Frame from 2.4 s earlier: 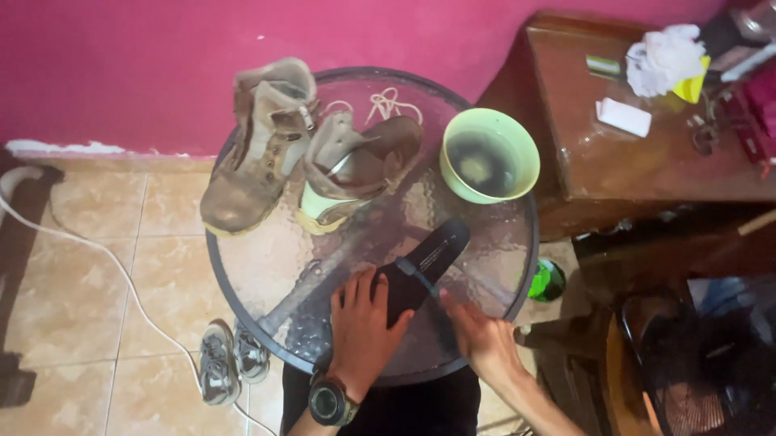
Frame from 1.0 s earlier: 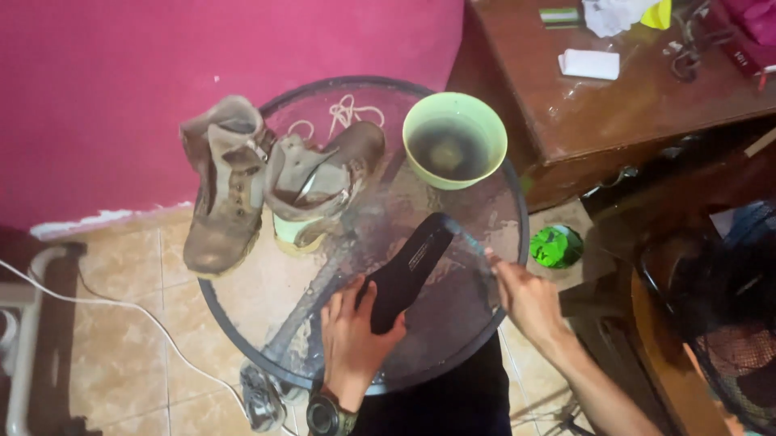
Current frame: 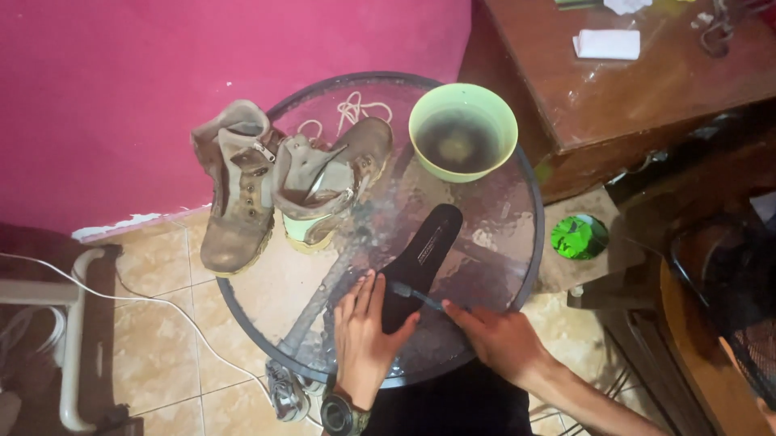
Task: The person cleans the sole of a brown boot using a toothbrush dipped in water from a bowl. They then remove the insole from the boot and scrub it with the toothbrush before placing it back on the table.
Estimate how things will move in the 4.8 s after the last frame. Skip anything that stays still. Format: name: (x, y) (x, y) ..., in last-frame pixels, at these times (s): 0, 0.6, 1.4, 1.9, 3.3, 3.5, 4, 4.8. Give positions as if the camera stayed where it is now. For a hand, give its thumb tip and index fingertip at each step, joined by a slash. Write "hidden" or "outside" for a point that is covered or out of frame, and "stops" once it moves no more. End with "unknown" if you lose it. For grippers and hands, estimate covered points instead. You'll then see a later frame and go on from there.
blue toothbrush: (430, 302) (471, 238) (464, 242) (483, 146) (448, 240) (391, 305) (425, 261) (437, 257)
black insole: (416, 266) (411, 270) (403, 272) (395, 265) (376, 275) stops
left hand: (414, 313)/(381, 276) (409, 326)/(369, 272) (398, 332)/(351, 282) (396, 321)/(344, 274) (377, 328)/(327, 279) (377, 328)/(314, 275) stops
right hand: (470, 328)/(448, 304) (499, 271)/(486, 245) (491, 273)/(481, 248) (498, 154)/(490, 145) (471, 262)/(461, 255) (420, 319)/(405, 309) (444, 276)/(432, 267) (457, 275)/(446, 266)

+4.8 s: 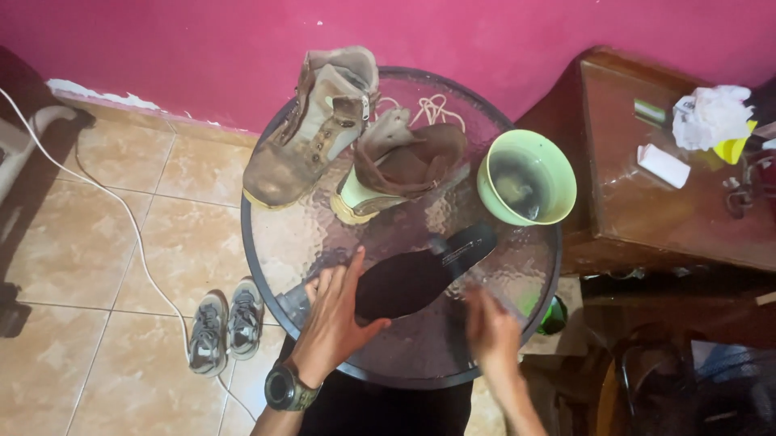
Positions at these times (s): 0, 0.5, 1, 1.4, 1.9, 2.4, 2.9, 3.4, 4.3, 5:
blue toothbrush: (463, 279) (484, 263) (492, 270) (507, 264) (507, 263) (482, 276) (460, 289) (445, 305) (490, 285) (496, 267)
left hand: (389, 322)/(360, 248) (389, 319)/(363, 252) (391, 319)/(372, 265) (393, 318)/(375, 264) stops
right hand: (476, 304)/(469, 291) (494, 290)/(492, 280) (506, 296)/(501, 286) (515, 289)/(514, 277) (519, 293)/(512, 283) (494, 312)/(491, 300) (482, 319)/(465, 313) (467, 347)/(459, 329) (507, 329)/(493, 317) (508, 284)/(502, 311)

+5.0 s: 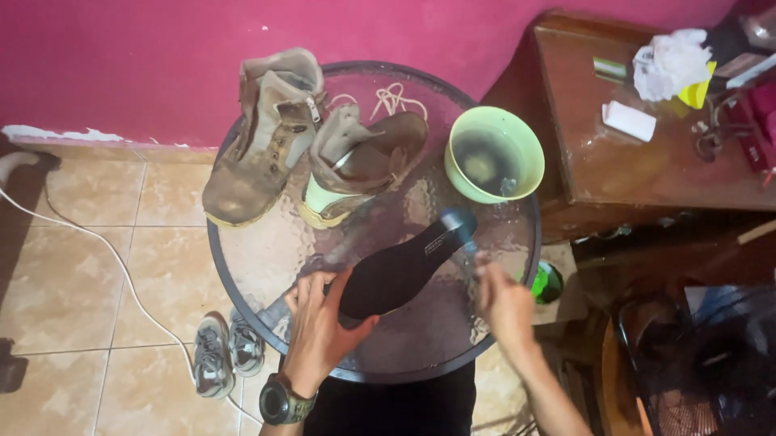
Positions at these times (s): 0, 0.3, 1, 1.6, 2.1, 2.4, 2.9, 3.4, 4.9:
blue toothbrush: (472, 249) (401, 307) (445, 258) (381, 320) (414, 286) (458, 271) (484, 268) (416, 306) (432, 265)
left hand: (377, 316)/(352, 269) (377, 317)/(352, 269) (376, 318)/(350, 270) (376, 318)/(345, 257) (377, 317)/(346, 259) (377, 317)/(349, 261) (379, 317)/(353, 269) (379, 316)/(354, 268) (381, 316)/(342, 253)
right hand: (485, 265)/(484, 293) (432, 310)/(443, 331) (461, 290)/(455, 277) (410, 341)/(398, 323) (427, 320)/(422, 301) (469, 307)/(462, 296) (496, 307)/(491, 290) (451, 325)/(441, 306) (446, 299)/(434, 279)

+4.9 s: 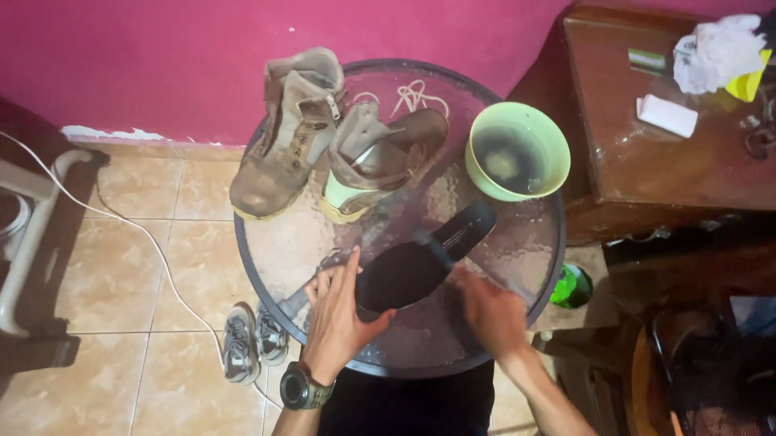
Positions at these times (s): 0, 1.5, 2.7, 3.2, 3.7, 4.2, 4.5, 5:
blue toothbrush: (447, 263) (503, 255) (480, 254) (498, 240) (518, 230) (507, 226) stops
black insole: (422, 260) (422, 260) (409, 222) (406, 226) (407, 212) stops
brown boot with side zipper: (289, 136) (289, 136) (289, 136) (289, 136) (289, 136) (289, 136) (294, 136) (275, 167)
left hand: (394, 311)/(356, 247) (395, 308)/(371, 262) (398, 275)/(366, 237) (387, 278)/(353, 243) (395, 263)/(355, 238) (312, 231)/(252, 197) (294, 209)/(244, 177) (330, 251)/(288, 228)
right hand: (461, 297)/(449, 277) (511, 277)/(511, 302) (489, 281)/(487, 264) (505, 262)/(506, 244) (523, 252)/(524, 240) (515, 249)/(516, 238) stops

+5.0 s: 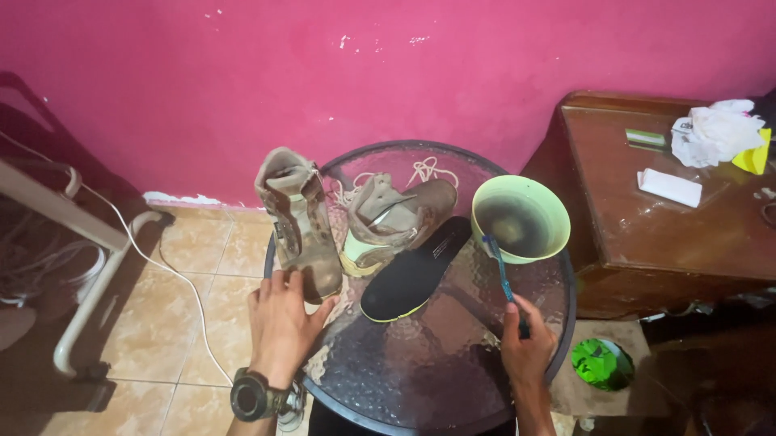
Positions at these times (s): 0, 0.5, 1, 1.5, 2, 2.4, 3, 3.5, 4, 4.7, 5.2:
brown boot with side zipper: (299, 225) (301, 218) (301, 218) (300, 229) (301, 278) (361, 344) (419, 339) (412, 346) stops
brown boot with pale green heel: (394, 222) (401, 217) (400, 203) (400, 203) (400, 203) (400, 203) (400, 203) (400, 203) (400, 203) (396, 202) (325, 221)
left hand: (339, 298)/(305, 277) (381, 248)/(373, 217) (367, 223)/(322, 175) (258, 220)/(279, 197) (292, 289)/(284, 284) (364, 370)/(345, 359) (453, 363)/(437, 362) (362, 290)/(361, 281) (367, 269)/(367, 276) (381, 239)/(355, 207) (337, 261)/(301, 263)

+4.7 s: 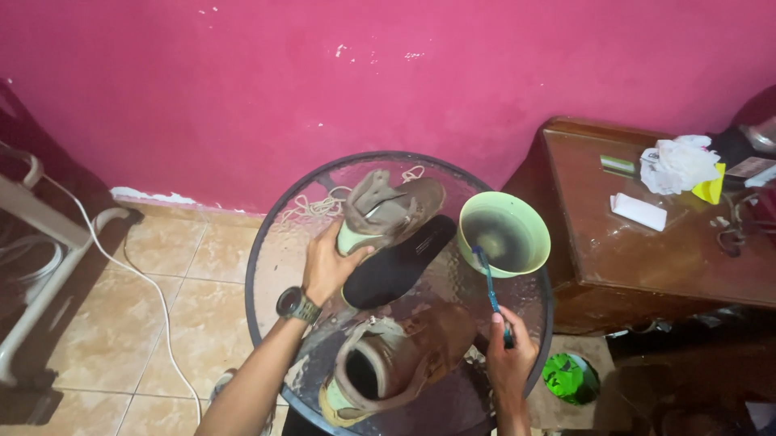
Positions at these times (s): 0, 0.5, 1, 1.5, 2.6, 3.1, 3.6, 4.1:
black insole: (399, 264) (399, 264) (399, 264) (406, 255) (407, 232) (404, 227) (411, 218) (404, 222)
brown boot with pale green heel: (387, 212) (314, 227) stops
left hand: (372, 248)/(347, 215) (327, 269)/(289, 268) (345, 309)/(330, 302) (357, 305)/(379, 285) (381, 273)/(400, 242) (398, 264)/(415, 252) (395, 252)/(409, 222) (392, 249)/(406, 236)

